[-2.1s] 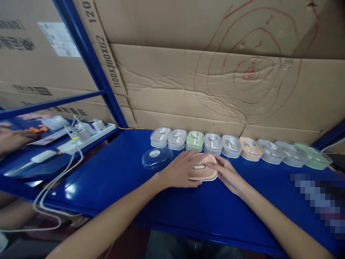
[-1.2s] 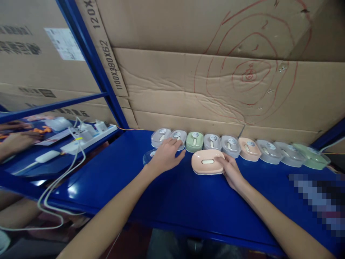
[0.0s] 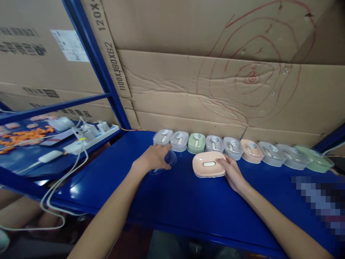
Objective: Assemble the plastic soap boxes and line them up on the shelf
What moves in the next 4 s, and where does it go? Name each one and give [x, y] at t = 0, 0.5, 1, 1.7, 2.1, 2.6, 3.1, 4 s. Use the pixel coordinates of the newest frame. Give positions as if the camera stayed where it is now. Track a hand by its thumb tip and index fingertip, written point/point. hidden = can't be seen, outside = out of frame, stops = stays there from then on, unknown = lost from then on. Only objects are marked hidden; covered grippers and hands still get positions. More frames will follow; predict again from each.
clear lid with sticker: [162, 160] [203, 155] [212, 160] [214, 163] [214, 163] [214, 164] [213, 163] [212, 164]
left hand: [169, 168]/[171, 153] [204, 167]/[206, 147] [216, 175]/[222, 156] [211, 179]/[218, 157] [211, 178]/[217, 157] [211, 178]/[217, 156] [213, 180]/[212, 152] [211, 182]/[212, 155]
right hand: [216, 159]/[214, 156] [221, 151]/[215, 155] [224, 149]/[214, 153] [219, 152]/[212, 153] [218, 152]/[212, 154] [218, 153]/[212, 155] [217, 154]/[211, 155] [214, 156]/[208, 155]

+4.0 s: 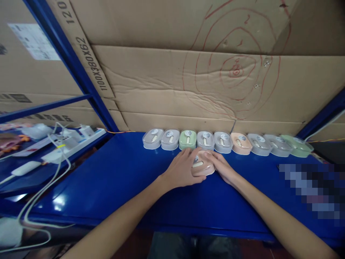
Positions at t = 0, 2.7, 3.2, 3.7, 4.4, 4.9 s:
pink soap box: [201, 164] [137, 136] [134, 136] [120, 137] [118, 136] [117, 138]
clear lid with sticker: [201, 160] [137, 133] [134, 132] [120, 133] [118, 133] [117, 134]
green slotted soap tray: [297, 147] hidden hidden [277, 145] [279, 146] [281, 145]
clear lid with sticker: [298, 142] hidden hidden [277, 140] [279, 141] [282, 141]
gray slotted soap tray: [279, 146] [279, 146] [269, 146] [261, 146] stops
clear lid with sticker: [280, 142] hidden hidden [261, 141] stops
gray lidded soap box: [153, 138] [153, 138] [146, 138] [139, 138] [136, 138] [136, 138]
gray lidded soap box: [170, 140] [170, 140] [163, 139] [155, 139] stops
green lidded soap box: [188, 140] [188, 140] [179, 140] [171, 140] stops
gray lidded soap box: [205, 140] [205, 140] [197, 142] [188, 143] stops
gray lidded soap box: [223, 142] [223, 142] [216, 143] [206, 145] [204, 142] [204, 142]
pink lidded soap box: [241, 143] [241, 143] [233, 144] [225, 146] [223, 143] [223, 143]
gray lidded soap box: [260, 145] [260, 145] [251, 145] [244, 146] stops
left hand: [203, 178]/[203, 151] [146, 135]/[139, 133] [151, 137]/[143, 132] [136, 135]/[129, 132] stops
right hand: [204, 152]/[199, 151] [264, 127]/[268, 125] unknown

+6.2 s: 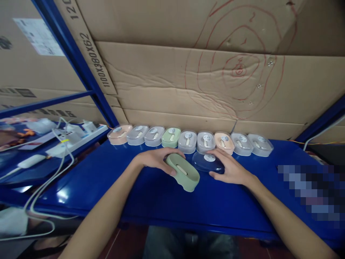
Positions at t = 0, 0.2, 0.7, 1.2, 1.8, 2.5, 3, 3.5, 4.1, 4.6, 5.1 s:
green slotted soap tray: [182, 172] [190, 173] [191, 170] [190, 175] [201, 162] [215, 147] [208, 157] [199, 176] [197, 181] stops
cream soap box base: [182, 171] [189, 172] [190, 169] [189, 174] [201, 162] [191, 156] [163, 163] [166, 158] stops
left hand: [176, 177]/[187, 159] [181, 180]/[191, 161] [184, 178]/[191, 160] [183, 193]/[191, 166] [200, 181]/[199, 147] [191, 170]/[189, 138] [162, 174]/[166, 154] [164, 167]/[168, 152] [190, 147]/[192, 144] [185, 146]/[186, 148] [172, 136]/[173, 139]
right hand: [209, 172]/[205, 153] [207, 174]/[202, 155] [208, 171]/[203, 153] [208, 166]/[203, 152] [204, 174]/[208, 150] [222, 149]/[219, 144] [214, 160]/[214, 147] [203, 189]/[202, 167] [201, 196]/[204, 177] [256, 137]/[260, 134] [262, 143]/[269, 144]

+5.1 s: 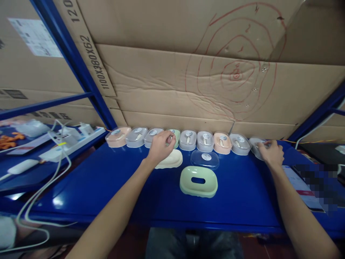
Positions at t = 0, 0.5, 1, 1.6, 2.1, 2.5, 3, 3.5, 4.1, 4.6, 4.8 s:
gray slotted soap tray: [261, 149] [264, 148] [229, 143] [203, 157] [176, 131] [178, 132] [180, 133] stops
clear lid with sticker: [262, 145] [264, 144] [231, 139] [217, 148] [208, 156] [207, 156] [208, 157] stops
cream soap box base: hidden hidden [226, 148] [202, 159] [178, 134] [180, 136] stops
left hand: [173, 137]/[174, 140] [174, 137]/[173, 141] [192, 148]/[190, 138] [201, 166]/[199, 140] [172, 127]/[170, 130] [175, 129]/[172, 129] [177, 130]/[173, 130] stops
right hand: [258, 143]/[264, 143] [255, 145]/[269, 144] [237, 144]/[245, 137] [218, 158]/[221, 148] [208, 166]/[205, 152] [208, 165]/[202, 155] [210, 167]/[205, 153] [213, 165]/[209, 152] [214, 164]/[212, 153] [215, 168]/[213, 156] [214, 168]/[213, 155]

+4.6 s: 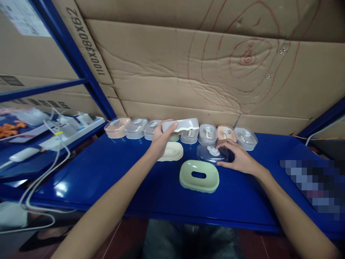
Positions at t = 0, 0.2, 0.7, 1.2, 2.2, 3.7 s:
gray slotted soap tray: [181, 125] [181, 126] [182, 127] [204, 147] [212, 142] [218, 137]
cream soap box base: [182, 129] [183, 130] [183, 131] [204, 149] [203, 153] [168, 147]
left hand: [178, 121]/[174, 121] [179, 122]/[174, 122] [180, 123]/[176, 122] [203, 155]/[198, 130] [204, 162]/[198, 124] [167, 158]/[172, 137]
right hand: [217, 163]/[216, 150] [216, 162]/[216, 150] [216, 160]/[213, 147] [213, 162]/[215, 136] [220, 153]/[219, 136] [222, 146]/[226, 132]

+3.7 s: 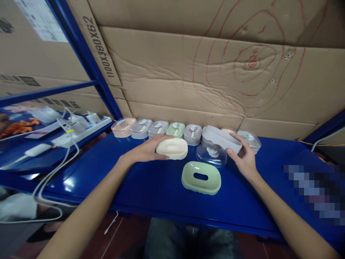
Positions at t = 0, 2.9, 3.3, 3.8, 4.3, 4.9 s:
green slotted soap tray: [201, 178] [201, 178] [201, 178] [201, 178] [207, 179] [212, 184]
gray slotted soap tray: [222, 140] [207, 165] [207, 171] [206, 167] [197, 149] [198, 157]
right hand: [225, 149]/[229, 135] [214, 178]/[212, 150] [210, 191]/[207, 158] [216, 188]/[214, 150] [216, 197]/[214, 183] [219, 201]/[222, 189]

